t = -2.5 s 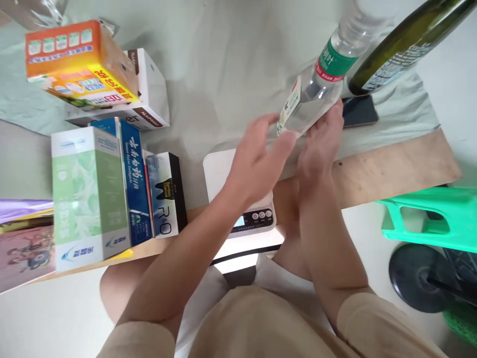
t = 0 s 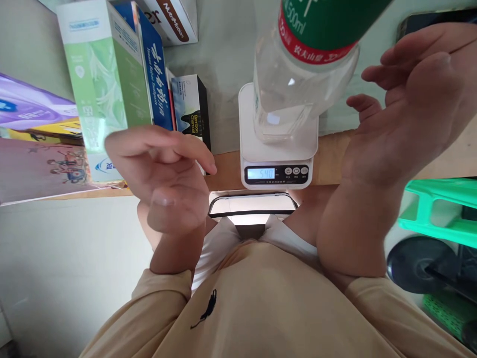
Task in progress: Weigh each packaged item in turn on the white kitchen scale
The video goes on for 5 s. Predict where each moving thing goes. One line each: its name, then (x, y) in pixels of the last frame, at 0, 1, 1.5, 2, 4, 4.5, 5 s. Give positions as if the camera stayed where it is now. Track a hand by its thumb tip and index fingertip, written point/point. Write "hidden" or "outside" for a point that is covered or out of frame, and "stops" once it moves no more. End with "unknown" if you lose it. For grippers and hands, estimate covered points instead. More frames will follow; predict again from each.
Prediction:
clear plastic bottle with green label: (298, 65) (320, 57) outside outside hidden (142, 15) (142, 15)
dark green spray bottle: outside outside outside outside hidden (298, 19) (329, 12)
left hand: (169, 189)/(195, 156) (197, 217)/(212, 211) unknown
right hand: (413, 68)/(382, 46) (265, 126)/(327, 7) (198, 22)/outside (64, 7)/outside unknown

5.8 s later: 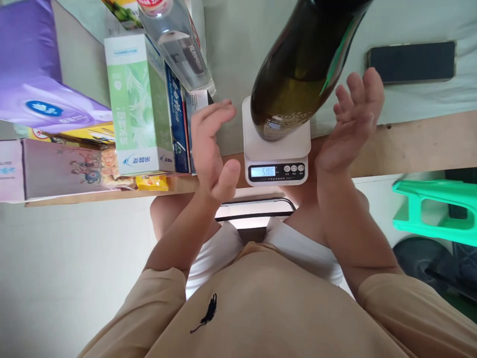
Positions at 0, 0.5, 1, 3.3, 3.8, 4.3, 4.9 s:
dark green spray bottle: (306, 70) (306, 70) (306, 70) (256, 57) (278, 65) (214, 52) (182, 69)
right hand: (373, 119)/(361, 79) (384, 123)/(365, 82) (385, 123)/(366, 84) unknown

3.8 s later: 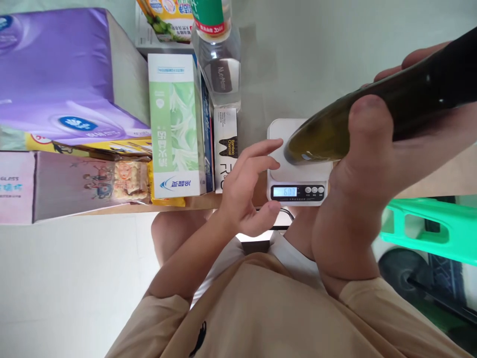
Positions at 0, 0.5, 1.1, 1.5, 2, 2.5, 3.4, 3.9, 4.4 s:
dark green spray bottle: (365, 117) (303, 97) (254, 102) (264, 104) (268, 104) stops
black and white R&O toothpaste box: (226, 147) (226, 147) (226, 147) (226, 147) (226, 147) (226, 147) (229, 186) (242, 234) (272, 202)
left hand: (283, 213)/(286, 173) (280, 238)/(278, 211) (290, 243)/(282, 214) (292, 236)/(275, 218) (299, 243)/(284, 230) (244, 260)/(242, 233) (227, 242)/(215, 203) unknown
right hand: (364, 92)/(396, 63) (328, 78)/(312, 23) (247, 128)/(240, 83) (240, 127)/(252, 76) (294, 127)/(292, 90) (258, 225)/(241, 205) (240, 243)/(231, 203) (261, 346)/(249, 275) unknown

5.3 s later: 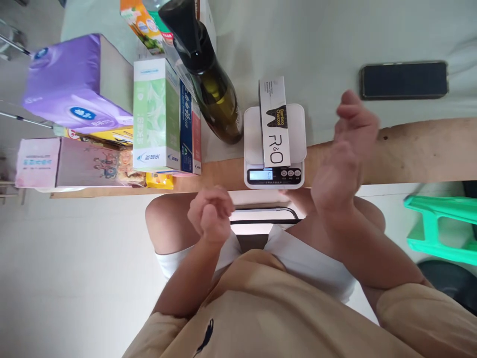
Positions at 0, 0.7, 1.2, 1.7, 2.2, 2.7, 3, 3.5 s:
black and white R&O toothpaste box: (274, 121) (275, 121) (425, 136) outside outside outside (384, 138) (377, 138)
left hand: (212, 197)/(233, 193) (222, 193)/(218, 187) (226, 213)/(231, 220) (242, 207)/(246, 214) (238, 212)/(241, 222) (239, 214)/(242, 224) (238, 214)/(242, 224) (234, 215)/(237, 226)
right hand: (326, 149)/(324, 111) (279, 148)/(290, 121) unknown

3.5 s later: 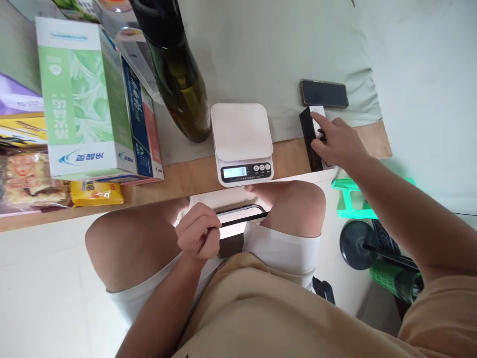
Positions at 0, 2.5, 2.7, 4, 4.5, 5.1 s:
light green toothpaste box: (81, 99) (248, 126) (242, 118) (246, 115) (246, 115) (333, 113)
left hand: (213, 219)/(219, 230) (263, 198)/(237, 143) (250, 187)/(231, 137) (222, 191)/(233, 159) (223, 207)/(235, 174) (221, 214)/(234, 185)
right hand: (313, 141)/(309, 114) (257, 186)/(268, 137) (262, 182)/(262, 140) (283, 158)/(273, 137) (247, 136)/(260, 98) (315, 142)/(336, 104)

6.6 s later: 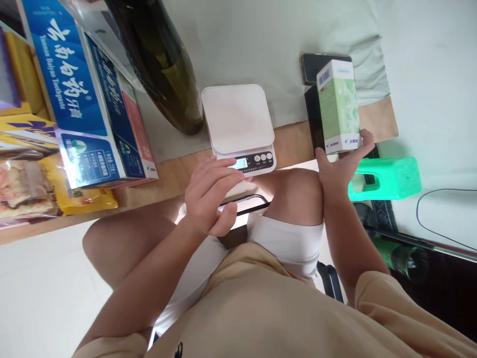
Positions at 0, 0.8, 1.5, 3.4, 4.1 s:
right hand: (317, 154)/(355, 133) (322, 155)/(360, 138) (334, 161)/(370, 145) unknown

